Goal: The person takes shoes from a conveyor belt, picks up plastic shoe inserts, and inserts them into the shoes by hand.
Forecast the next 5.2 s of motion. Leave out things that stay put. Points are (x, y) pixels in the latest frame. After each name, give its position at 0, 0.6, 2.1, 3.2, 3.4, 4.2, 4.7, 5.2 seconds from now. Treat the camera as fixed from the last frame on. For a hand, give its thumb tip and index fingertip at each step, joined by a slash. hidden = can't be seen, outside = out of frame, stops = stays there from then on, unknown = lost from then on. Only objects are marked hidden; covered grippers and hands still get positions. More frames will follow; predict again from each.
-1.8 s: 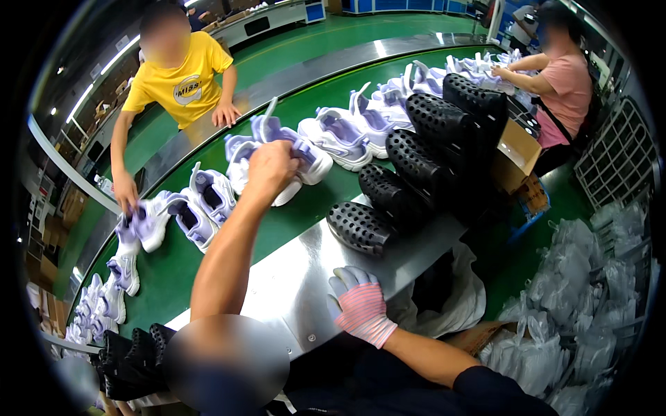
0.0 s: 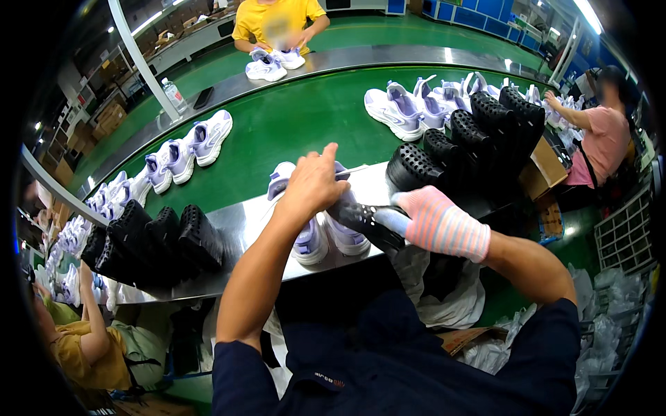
white and lavender sneaker: (343, 218) (348, 216) (342, 192) stops
black perforated plastic shoe insert: (364, 224) (345, 191) (345, 189) (345, 189) (345, 189) hidden hidden hidden
black perforated plastic shoe insert: hidden hidden (107, 256) (275, 273) (291, 257) (305, 207) (300, 214) (301, 205)
left hand: (339, 181)/(331, 152) (336, 174)/(339, 156) (104, 270)/(92, 272) (272, 240)/(271, 230) (277, 212)/(280, 212) (300, 191)/(298, 197) (300, 180)/(307, 181) (307, 221)/(283, 204)
right hand: (383, 220)/(402, 217) (349, 210)/(355, 203) (355, 214)/(357, 204) (312, 298)/(314, 237) (324, 286)/(337, 249) (327, 212)/(322, 208) (303, 216)/(310, 205) (310, 207)/(321, 197)

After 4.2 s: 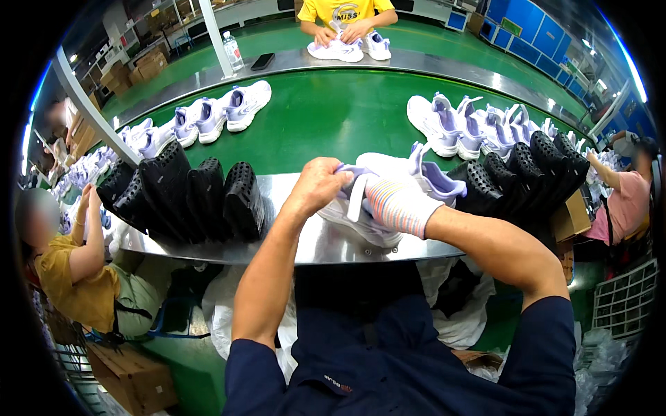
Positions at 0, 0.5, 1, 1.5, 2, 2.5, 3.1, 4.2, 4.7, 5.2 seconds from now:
white and lavender sneaker: (354, 211) (352, 208) (344, 200) (343, 195) (336, 190) (329, 130) (357, 51) stops
white and lavender sneaker: (421, 181) (421, 181) (421, 181) (424, 180) (404, 187) (404, 130) (441, 46) stops
white and lavender sneaker: (432, 125) (432, 125) (432, 125) (432, 125) (432, 125) (432, 125) (422, 118) (393, 194) (389, 190) (389, 190)
white and lavender sneaker: (465, 130) (465, 130) (465, 130) (465, 130) (465, 130) (465, 130) (462, 130) (475, 185) stops
black perforated plastic shoe insert: (359, 193) (350, 200) (348, 191) (351, 188) (358, 188) (354, 121) (362, 109) hidden hidden hidden
black perforated plastic shoe insert: hidden hidden hidden hidden hidden hidden (548, 162) (544, 155) (470, 242) (442, 263)
left hand: (352, 177)/(347, 182) (356, 166)/(361, 169) (348, 208)/(326, 186) (337, 199)/(317, 186) (377, 232)/(382, 203) (375, 157)/(369, 145) (461, 151)/(448, 140) (396, 243)/(401, 215) (480, 279)/(489, 216) (450, 275)/(454, 240)
right hand: (374, 205)/(370, 199) (349, 202)/(357, 193) (354, 196)/(366, 189) (392, 191)/(405, 180) (383, 188)/(387, 188) (446, 228)/(446, 220) (433, 236)/(438, 224) (549, 165)/(563, 160) (500, 270)/(505, 228) (456, 283)/(466, 264)

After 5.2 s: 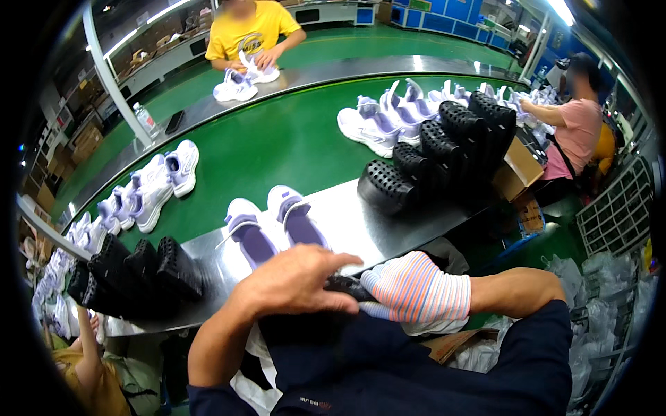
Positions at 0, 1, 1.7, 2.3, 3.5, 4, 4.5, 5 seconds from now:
white and lavender sneaker: (252, 237) (252, 237) (252, 237) (252, 237) (252, 237) (286, 226) (286, 242) (285, 231)
white and lavender sneaker: (298, 222) (331, 224) (328, 211) stops
black perforated plastic shoe insert: (349, 288) (333, 210) (329, 205) stops
black perforated plastic shoe insert: hidden hidden hidden (91, 294) (280, 289) (308, 241) (281, 229) (278, 225)
left hand: (349, 305)/(348, 264) (320, 196)/(297, 162) (299, 274)/(272, 258) (99, 303)/(85, 302) (269, 245)/(268, 243) (269, 202)/(248, 190) (269, 218)/(267, 220) (285, 234)/(248, 213)
right hand: (365, 308)/(373, 284) (341, 209)/(351, 199) (336, 203)/(345, 198) (347, 230)/(345, 222) (319, 310)/(323, 267) (329, 238)/(348, 231) (297, 241)/(293, 227) (301, 226)/(310, 203)

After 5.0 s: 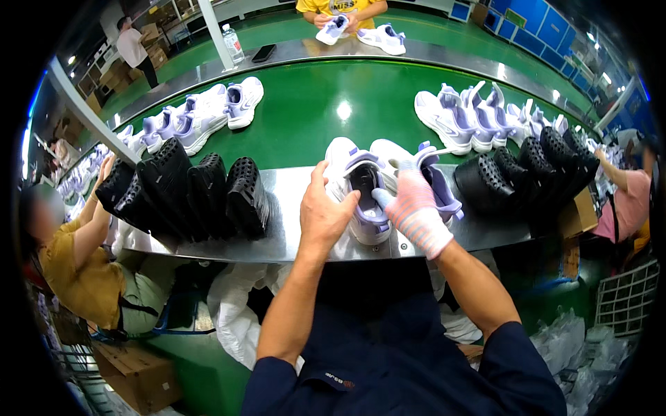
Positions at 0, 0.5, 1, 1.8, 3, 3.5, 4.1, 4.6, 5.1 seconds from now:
white and lavender sneaker: (359, 191) (355, 190) (358, 180) (366, 40) stops
white and lavender sneaker: (427, 182) (427, 182) (398, 177) (396, 38) stops
white and lavender sneaker: (443, 121) (443, 121) (443, 121) (448, 108) (372, 193) (413, 183) stops
white and lavender sneaker: (479, 120) (479, 120) (479, 120) (479, 118) (405, 197) (405, 197) (405, 197) (408, 207) (431, 204)
black perforated plastic shoe insert: (411, 179) (411, 179) (392, 177) (397, 98) (397, 98) hidden hidden hidden hidden
black perforated plastic shoe insert: (363, 182) (362, 180) (387, 180) (395, 92) (395, 92) hidden hidden hidden hidden
black perforated plastic shoe insert: hidden hidden hidden (551, 152) (547, 147) (519, 175) (462, 261) (433, 206) (447, 192)
left hand: (356, 194)/(322, 162) (355, 192)/(332, 175) (393, 236)/(394, 200) (463, 149)/(464, 122) (385, 237)/(384, 208) (491, 229)/(508, 166) (452, 278)/(464, 239) (397, 170)/(391, 160) (421, 167)/(429, 163)
right hand: (374, 191)/(389, 172) (364, 188)/(376, 179) (395, 212)/(405, 208) (432, 226)/(440, 214) (553, 158)/(566, 153) (538, 219)/(558, 181) (471, 288)/(488, 250) (449, 211)/(463, 217) (455, 191)/(462, 198)

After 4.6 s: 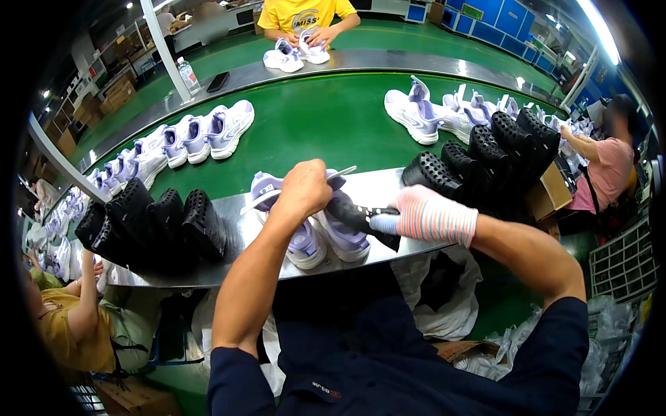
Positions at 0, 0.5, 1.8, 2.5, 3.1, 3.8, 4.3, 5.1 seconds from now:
white and lavender sneaker: (289, 224) (289, 224) (289, 224) (289, 224) (289, 224) (289, 224) (350, 214) (347, 201)
white and lavender sneaker: (341, 222) (365, 215) (368, 192) (372, 187) stops
black perforated plastic shoe insert: (361, 218) (381, 200) (371, 186) (376, 186) (376, 186) (376, 186) hidden hidden
black perforated plastic shoe insert: hidden hidden hidden (114, 226) (302, 247) (360, 217) (352, 195) (349, 194)
left hand: (324, 185)/(318, 176) (350, 178)/(359, 172) (354, 242)/(326, 227) (112, 244)/(95, 236) (346, 280)/(309, 245) (325, 173)/(310, 169) (324, 190)/(321, 186) (341, 196)/(313, 163)
right hand: (374, 222)/(398, 225) (386, 198)/(399, 204) (379, 192)/(388, 188) (402, 207)/(400, 197) (352, 257)/(322, 239) (371, 229)/(383, 224) (361, 199)/(365, 192) (360, 197)/(372, 184)

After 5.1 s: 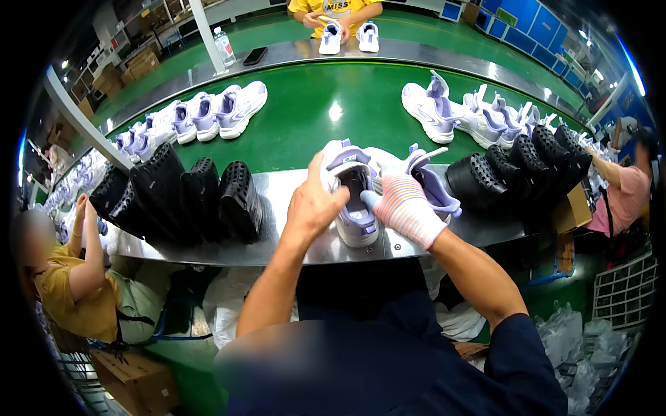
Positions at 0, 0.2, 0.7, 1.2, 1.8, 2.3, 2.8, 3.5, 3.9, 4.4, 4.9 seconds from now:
white and lavender sneaker: (351, 194) (347, 193) (365, 189) (358, 155) (359, 104) stops
white and lavender sneaker: (425, 185) (425, 185) (426, 182) (396, 168) (384, 109) stops
white and lavender sneaker: (428, 110) (428, 110) (428, 110) (428, 110) (421, 109) (431, 109) (443, 76) (370, 195) stops
white and lavender sneaker: (478, 123) (478, 123) (478, 123) (478, 123) (478, 123) (479, 122) (504, 109) (422, 200) (410, 203) (417, 207) (430, 210)
black perforated plastic shoe insert: hidden hidden (431, 180) (389, 164) (385, 102) (385, 102) (385, 102) (385, 102) hidden hidden hidden
black perforated plastic shoe insert: (354, 187) (349, 183) (369, 183) (364, 158) (366, 95) (366, 95) (366, 95) (366, 95) hidden hidden hidden
black perforated plastic shoe insert: hidden hidden hidden hidden (546, 150) (546, 150) (546, 150) (553, 152) (549, 149) (438, 215) (440, 205)
left hand: (346, 188)/(321, 151) (341, 196)/(317, 167) (356, 204)/(343, 171) (388, 204)/(377, 189) (434, 132)/(441, 115) (469, 127)/(456, 115) (465, 119)/(465, 104) (388, 201)/(382, 164) (403, 165)/(389, 167) (409, 167)/(398, 173) (428, 174)/(428, 169)
right hand: (366, 191)/(380, 179) (355, 192)/(368, 185) (417, 184)/(428, 174) (416, 205)/(419, 192) (421, 230)/(429, 218) (419, 231)/(425, 221) (437, 229)/(445, 215) (555, 164)/(575, 159) (551, 155)/(565, 158) (469, 214)/(476, 213) (457, 202)/(466, 204)

